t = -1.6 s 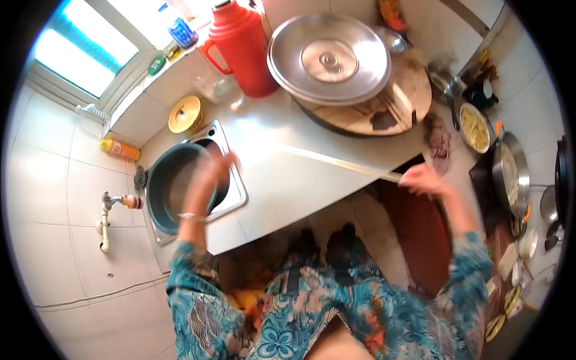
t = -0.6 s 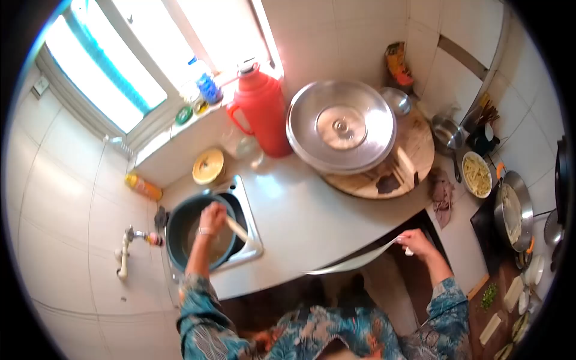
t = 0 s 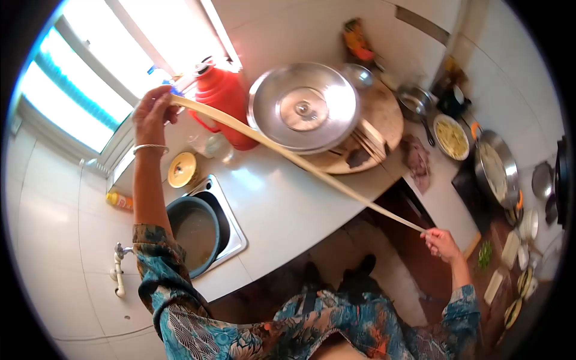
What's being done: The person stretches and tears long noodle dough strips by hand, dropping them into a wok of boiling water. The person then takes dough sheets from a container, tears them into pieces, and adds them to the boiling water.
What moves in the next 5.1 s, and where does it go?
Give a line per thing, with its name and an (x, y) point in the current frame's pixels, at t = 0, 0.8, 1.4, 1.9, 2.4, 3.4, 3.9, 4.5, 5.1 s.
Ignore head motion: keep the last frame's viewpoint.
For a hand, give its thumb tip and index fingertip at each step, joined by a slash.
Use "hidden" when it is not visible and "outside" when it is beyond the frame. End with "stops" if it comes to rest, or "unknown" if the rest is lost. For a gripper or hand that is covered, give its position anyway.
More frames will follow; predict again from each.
long noodle dough strip: (297, 160) (507, 191) (519, 174) (506, 184) (488, 193) (475, 205) (479, 206) (494, 198) (498, 194)
left hand: (166, 95)/(170, 88) (404, 12)/(400, 9) (432, 22)/(429, 20) (507, 159)/(503, 154) (474, 220)/(471, 215) (460, 231)/(460, 229) (438, 237)/(438, 236) (439, 226)/(437, 226) (434, 221)/(436, 219)
right hand: (428, 237)/(423, 238) (508, 287)/(506, 282) (535, 267)/(534, 266) (533, 163)/(532, 161) (488, 184)/(479, 183) (479, 200)/(471, 199) (501, 184)/(496, 183) (522, 173)/(519, 172) (528, 173)/(525, 172)

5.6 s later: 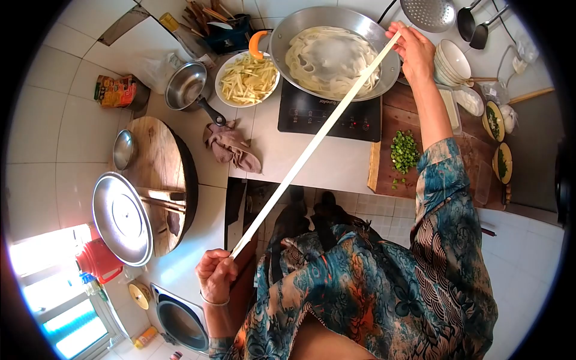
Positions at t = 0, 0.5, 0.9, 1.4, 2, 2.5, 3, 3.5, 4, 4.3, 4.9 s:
long noodle dough strip: (319, 138) (369, 63) (382, 58) (364, 86) (372, 96) (366, 108) (363, 110) (370, 137) (369, 146) (365, 144) (355, 147)
left hand: (226, 259)/(225, 254) (254, 228)/(252, 224) (317, 127)/(319, 125) (367, 123)/(373, 121) (354, 79)/(361, 75) (333, 20)/(337, 19) (333, 11)/(337, 12) (361, 163)/(364, 161) (371, 176)/(376, 175) (366, 181)/(370, 180) (353, 160)/(357, 160)
right hand: (399, 24)/(394, 25) (392, 15)/(379, 14) outside/(372, 1) (356, 34)/(364, 40) (375, 121)/(363, 122) (380, 180)/(368, 178) (380, 211)/(370, 211) (383, 191)/(373, 191) (373, 192)/(367, 196) (367, 192)/(362, 195) (363, 202)/(353, 203)

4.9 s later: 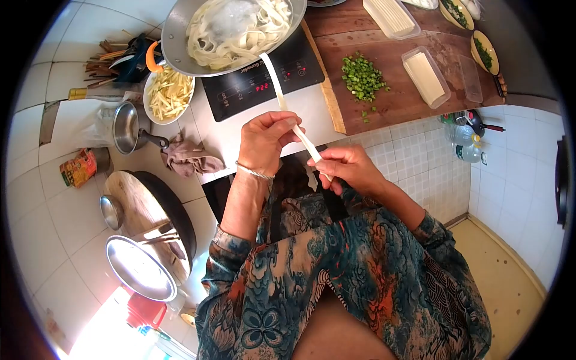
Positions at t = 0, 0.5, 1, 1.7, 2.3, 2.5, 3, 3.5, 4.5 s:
long noodle dough strip: (284, 105) (288, 107) (292, 96) (279, 88) (207, 9) hidden hidden hidden hidden
left hand: (289, 120)/(294, 117) (284, 130)/(289, 125) (292, 145)/(300, 138) (291, 129)/(282, 112) (256, 130)/(262, 120) (261, 133)/(266, 125) (411, 106)/(408, 94) (411, 79)/(405, 69) (413, 76)/(407, 69)
right hand: (319, 163)/(311, 168) (323, 158)/(314, 159) (312, 135)/(307, 121) (305, 119)/(298, 109) outside outside/(295, 2) (434, 69)/(429, 62) (422, 71)/(417, 61) (450, 86)/(446, 74)

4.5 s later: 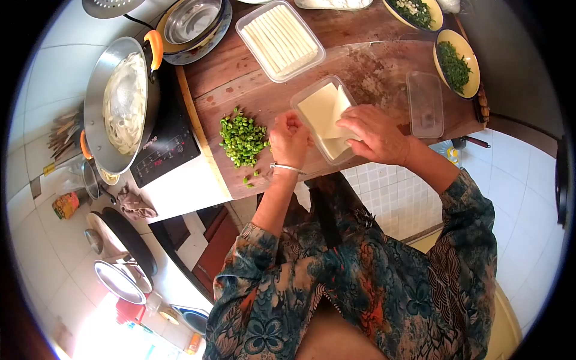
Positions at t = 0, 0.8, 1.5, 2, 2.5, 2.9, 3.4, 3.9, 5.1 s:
clear plastic container of dough sheets: (328, 120) (330, 122) (319, 124) (313, 128) (311, 126) (315, 114) stops
pale rectangular dough sheet: (326, 117) (332, 125) (321, 127) (313, 128) (313, 128) (314, 117) (380, 113) (339, 153) (315, 111)
left hand: (305, 126)/(301, 116) (322, 120)/(319, 116) (311, 124)/(302, 115) (295, 128)/(295, 121) (303, 140)/(283, 111) (315, 161)/(291, 123) (317, 164)/(309, 141) (329, 159)/(332, 145) (335, 141)/(321, 118)
right hand: (356, 138)/(344, 124) (336, 110)/(331, 96) (323, 109)/(322, 106) (315, 106)/(307, 95) (324, 125)/(315, 112) (320, 115)/(315, 103) (417, 111)/(414, 91) (383, 189)/(386, 174) (394, 140)/(378, 131)

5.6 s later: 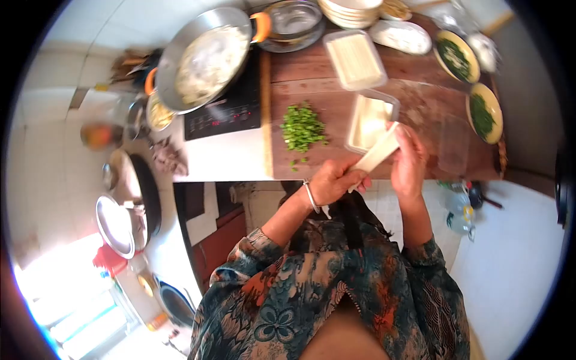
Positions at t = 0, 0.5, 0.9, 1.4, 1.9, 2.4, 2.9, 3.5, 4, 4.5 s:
flat noodle dough strip: (376, 155) (285, 179) (199, 242) (163, 270) (148, 278) (116, 273) (111, 277) (186, 217) (106, 250) (115, 236)
left hand: (365, 172)/(370, 173) (266, 202)/(267, 204) (196, 262)/(197, 260) (170, 290)/(170, 287) (163, 316)/(163, 313) (152, 326)/(155, 324) (148, 327)/(149, 324) (163, 298)/(166, 296) (104, 260)/(102, 255) (98, 217)/(102, 212)
right hand: (401, 129)/(391, 123) (314, 145)/(306, 138) (203, 212)/(200, 206) (150, 244)/(151, 241) (127, 206)/(127, 202) (114, 205)/(113, 203) (114, 205)/(115, 201) (147, 182)/(151, 183) (86, 242)/(87, 239) (85, 217)/(88, 214)

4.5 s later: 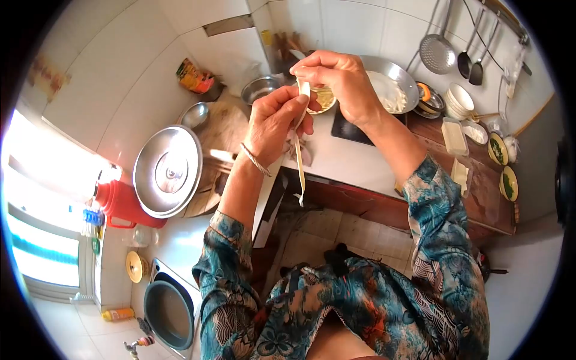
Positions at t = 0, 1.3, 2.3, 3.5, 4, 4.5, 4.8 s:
flat noodle dough strip: (298, 144) (363, 109) (355, 104) (348, 105) stops
left hand: (302, 98)/(312, 100) (293, 8)/(299, 8) (353, 86)/(360, 87) (356, 90)/(360, 96) (353, 88)/(355, 94) (355, 90)/(361, 93) (357, 91)/(361, 94)
right hand: (302, 71)/(295, 77) (412, 219)/(406, 218) (363, 93)/(365, 88) (364, 87)/(362, 77) (368, 82)/(366, 84) (362, 86)/(360, 86) (364, 85)/(361, 88)

